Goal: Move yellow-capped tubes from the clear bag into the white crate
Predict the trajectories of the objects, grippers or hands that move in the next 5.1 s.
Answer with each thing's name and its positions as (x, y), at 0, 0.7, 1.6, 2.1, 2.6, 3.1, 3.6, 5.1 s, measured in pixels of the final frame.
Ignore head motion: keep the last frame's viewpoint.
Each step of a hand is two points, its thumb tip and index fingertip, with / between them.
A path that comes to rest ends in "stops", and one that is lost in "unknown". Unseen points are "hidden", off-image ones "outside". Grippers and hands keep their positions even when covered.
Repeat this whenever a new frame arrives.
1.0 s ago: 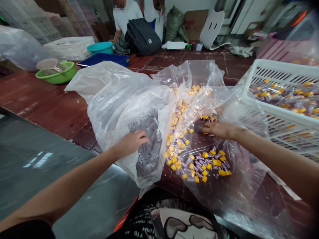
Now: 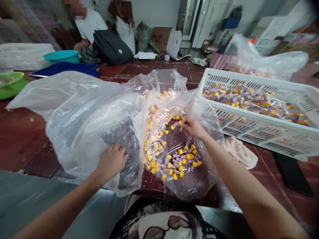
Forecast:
yellow-capped tube: (182, 123) (182, 123) (164, 136) (166, 147) (248, 91) hidden hidden hidden
yellow-capped tube: hidden hidden hidden hidden hidden hidden (169, 140) (160, 139)
left hand: (126, 154)/(125, 153) (163, 148)/(162, 145) (173, 147)/(173, 144) (176, 150)/(175, 149) (119, 142)/(119, 144) (121, 134)/(121, 132) (125, 136)/(125, 133) (172, 142)/(172, 141)
right hand: (180, 124)/(181, 125) (182, 125)/(181, 127) (169, 150)/(165, 126) (166, 156)/(160, 140) (239, 104)/(272, 72) (188, 128)/(186, 116) (171, 138)/(169, 138) (157, 152)/(156, 135)

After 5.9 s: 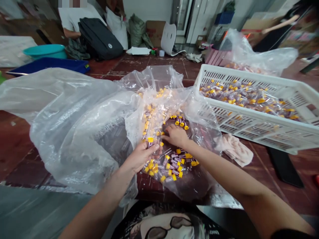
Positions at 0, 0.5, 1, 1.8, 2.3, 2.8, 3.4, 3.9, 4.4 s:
yellow-capped tube: (150, 143) (157, 144) (163, 146) hidden hidden hidden hidden hidden hidden
yellow-capped tube: hidden hidden hidden hidden hidden (179, 121) (177, 118) (173, 139) (162, 139)
left hand: (161, 145)/(160, 145) (169, 150)/(167, 150) (176, 146)/(174, 146) unknown
right hand: (163, 135)/(167, 132) (177, 144)/(163, 138) (165, 168)/(163, 137) unknown

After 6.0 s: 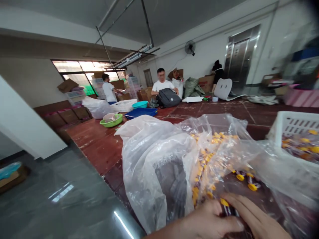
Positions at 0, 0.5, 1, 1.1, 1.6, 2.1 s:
yellow-capped tube: hidden hidden (287, 234) (286, 234) (226, 184) (231, 201)
left hand: (247, 230)/(247, 218) (182, 172)/(178, 167) unknown

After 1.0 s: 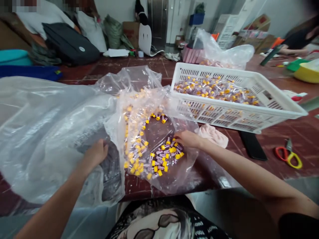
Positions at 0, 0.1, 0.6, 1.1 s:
yellow-capped tube: (175, 141) (175, 141) (139, 133) (145, 143)
right hand: (176, 141)/(174, 142) (176, 141)/(176, 143) (145, 135)/(144, 127) (154, 141)/(149, 134)

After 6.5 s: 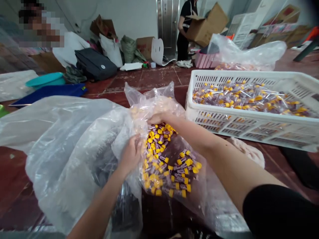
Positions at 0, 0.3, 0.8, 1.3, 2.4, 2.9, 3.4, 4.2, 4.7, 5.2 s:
yellow-capped tube: hidden hidden hidden hidden (149, 168) (153, 179) (167, 170) (206, 119) hidden hidden
yellow-capped tube: hidden hidden hidden hidden hidden hidden (158, 152) (246, 126) (203, 150) (173, 168)
left hand: (140, 142)/(139, 136) (144, 153)/(142, 145) (146, 170)/(142, 160) (145, 160)/(144, 151) (145, 178)/(146, 171) (156, 186)/(161, 166) (165, 175)/(166, 170) (219, 130)/(213, 115) (105, 156)/(106, 156) (110, 168)/(108, 172)
right hand: (148, 126)/(152, 124) (170, 126)/(166, 124) (172, 145)/(164, 146) (166, 141)/(167, 144) (160, 166)/(159, 166) (173, 158)/(168, 155) (161, 146)/(161, 142) (251, 131)/(240, 123) unknown

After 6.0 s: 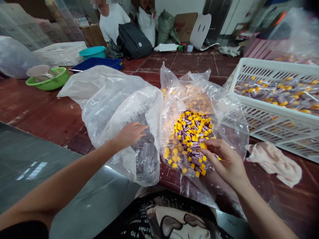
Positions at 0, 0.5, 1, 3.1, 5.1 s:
yellow-capped tube: (200, 146) (176, 140) (318, 73) hidden hidden
right hand: (201, 151)/(202, 144) (187, 148)/(181, 136) (286, 90)/(301, 73) unknown

